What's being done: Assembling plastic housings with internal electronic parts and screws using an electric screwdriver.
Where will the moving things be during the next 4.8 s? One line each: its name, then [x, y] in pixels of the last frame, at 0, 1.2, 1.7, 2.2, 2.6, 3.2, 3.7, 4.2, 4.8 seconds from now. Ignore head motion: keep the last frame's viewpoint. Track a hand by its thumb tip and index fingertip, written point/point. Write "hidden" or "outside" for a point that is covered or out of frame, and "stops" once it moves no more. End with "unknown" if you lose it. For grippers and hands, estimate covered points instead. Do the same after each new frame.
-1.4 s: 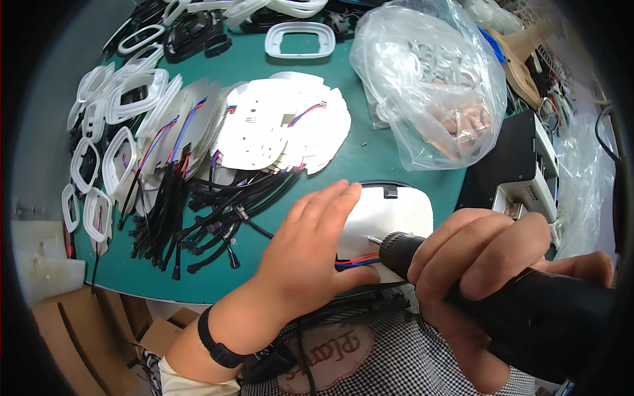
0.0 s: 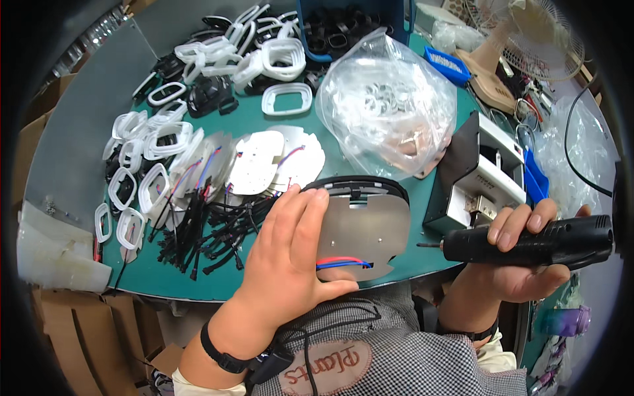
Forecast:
black electric screwdriver: [525, 243] hidden hidden hidden [443, 207] [449, 211] [451, 192] [447, 190] [450, 184]
assembled housing with metal back plate and wires: [352, 230] outside outside hidden hidden hidden hidden hidden hidden
black plastic housing: [208, 95] [208, 95] [208, 95] [208, 95] [208, 95] [208, 95] [209, 95] [179, 109] [308, 218]
left hand: [345, 285]/[326, 194] outside outside outside [123, 346]/[123, 340] [251, 116]/[251, 104] [200, 91]/[196, 92] [192, 111]/[180, 101] [284, 248]/[287, 226]

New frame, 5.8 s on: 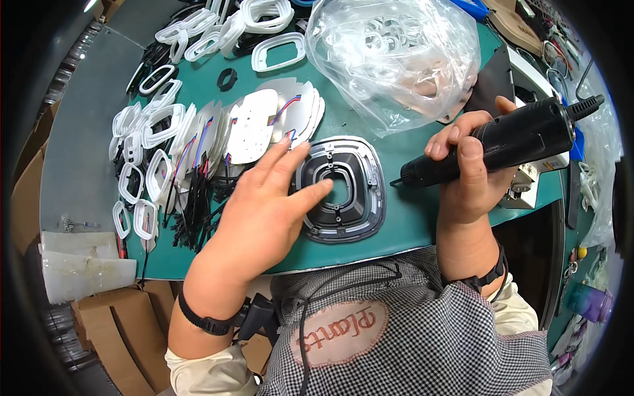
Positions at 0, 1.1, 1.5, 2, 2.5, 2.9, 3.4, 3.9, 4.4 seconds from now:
black electric screwdriver: [492, 145] [506, 165] [509, 161] [507, 160] [500, 149] [499, 151] [498, 149] [494, 154] [499, 156]
black plastic housing: [337, 190] [350, 188] stops
small clear plastic lens: hidden hidden hidden [354, 35] [340, 182] [350, 186] stops
left hand: [297, 206]/[326, 186] [369, 84]/[370, 63] [369, 44]/[369, 35] [345, 28]/[339, 24] [323, 175]/[320, 167] [332, 179]/[329, 183] [334, 177]/[333, 180] [344, 222]/[343, 191] [340, 222]/[349, 195]
right hand: [469, 139]/[497, 92] [450, 158]/[508, 114] [443, 161]/[505, 111] [443, 157]/[504, 110] [468, 138]/[504, 97] [467, 137]/[503, 95] [467, 136]/[501, 91] [470, 140]/[505, 96] [473, 142]/[512, 104]

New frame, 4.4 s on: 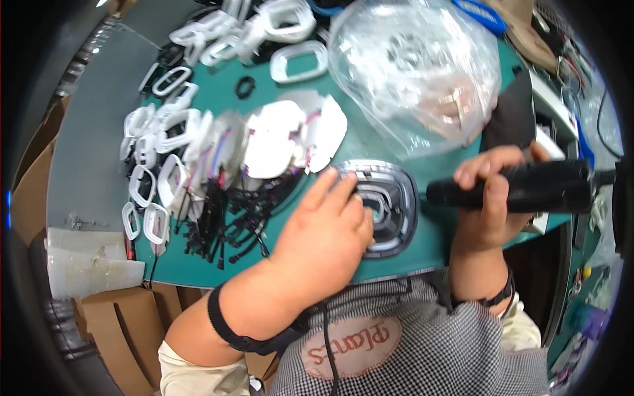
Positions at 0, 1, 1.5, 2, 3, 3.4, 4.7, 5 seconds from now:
black electric screwdriver: [517, 188] [514, 191] [519, 183] [521, 183] [517, 185] [515, 192] [454, 113] [453, 120]
small black plastic ring: [245, 87] [240, 79] [356, 195] [363, 206] [366, 204] [363, 209] [370, 200] [370, 197]
left hand: [357, 241]/[368, 215] [243, 80]/[235, 87] [335, 225]/[339, 212] [349, 229]/[348, 218] [347, 220]/[350, 210] [344, 225]/[352, 214] [365, 217]/[360, 208] [366, 218]/[362, 211]
right hand: [495, 175]/[533, 135] [494, 186]/[535, 139] [493, 177]/[530, 132] [488, 169]/[525, 129] [498, 177]/[536, 127] [500, 186]/[537, 133] [440, 128]/[472, 92] [396, 185]/[400, 143]

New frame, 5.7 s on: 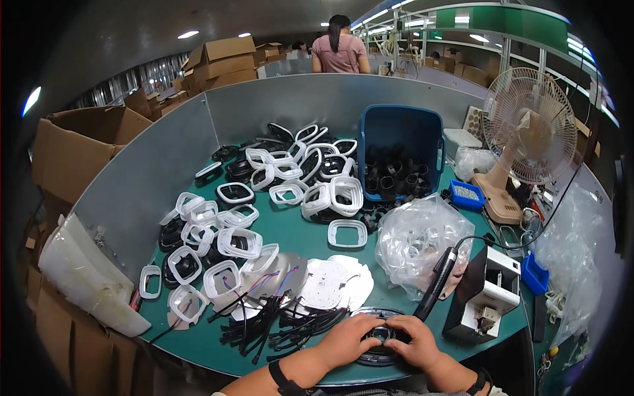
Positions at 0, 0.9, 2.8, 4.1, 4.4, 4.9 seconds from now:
black electric screwdriver: [436, 284] [436, 284] [436, 284] [438, 271] [460, 256] [478, 289]
right hand: [385, 346]/[390, 324] [381, 348]/[385, 328] [377, 340]/[380, 321] [413, 304]/[422, 292] [435, 296]/[443, 279] [464, 291]/[469, 281]

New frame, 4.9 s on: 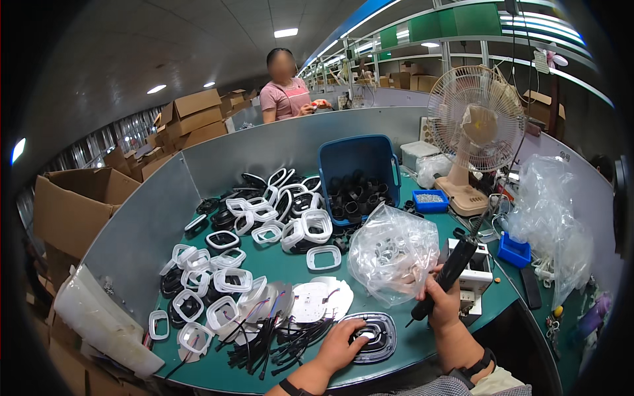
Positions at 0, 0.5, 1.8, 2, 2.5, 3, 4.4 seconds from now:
black electric screwdriver: [446, 276] [432, 289] [448, 265] [447, 266] [442, 275] [450, 285] [448, 301]
left hand: [367, 338]/[363, 324] [368, 340]/[364, 325] [379, 334]/[370, 319] [378, 335]/[370, 319] [377, 335]/[369, 319] [376, 343]/[368, 325] [307, 315]/[297, 304]
right hand: [430, 281]/[435, 271] [409, 302]/[418, 294] [426, 283]/[426, 283] [427, 283]/[428, 282] [426, 284]/[427, 283] [430, 295]/[433, 284] [419, 309]/[429, 295]

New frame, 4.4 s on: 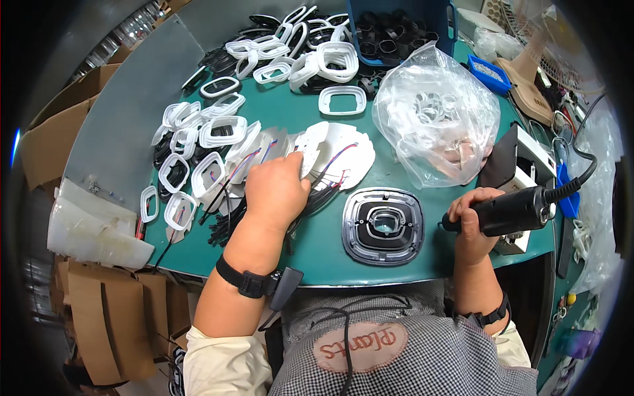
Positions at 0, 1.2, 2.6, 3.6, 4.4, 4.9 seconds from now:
black electric screwdriver: [500, 214] [479, 204] [477, 204] [560, 226] [572, 253] [563, 229]
white LED board with metal back and wires: [310, 150] [219, 147] [258, 184] [200, 186] [277, 207] [296, 208]
left hand: [308, 177]/[295, 161] [194, 156]/[186, 120] [277, 224]/[231, 165] [205, 240]/[194, 172] [278, 262]/[270, 176] [300, 254]/[284, 177]
right hand: [464, 209]/[479, 193] [440, 208]/[458, 196] [439, 207]/[455, 197] [548, 241]/[534, 203] [597, 297]/[589, 232] [597, 249]/[576, 190]

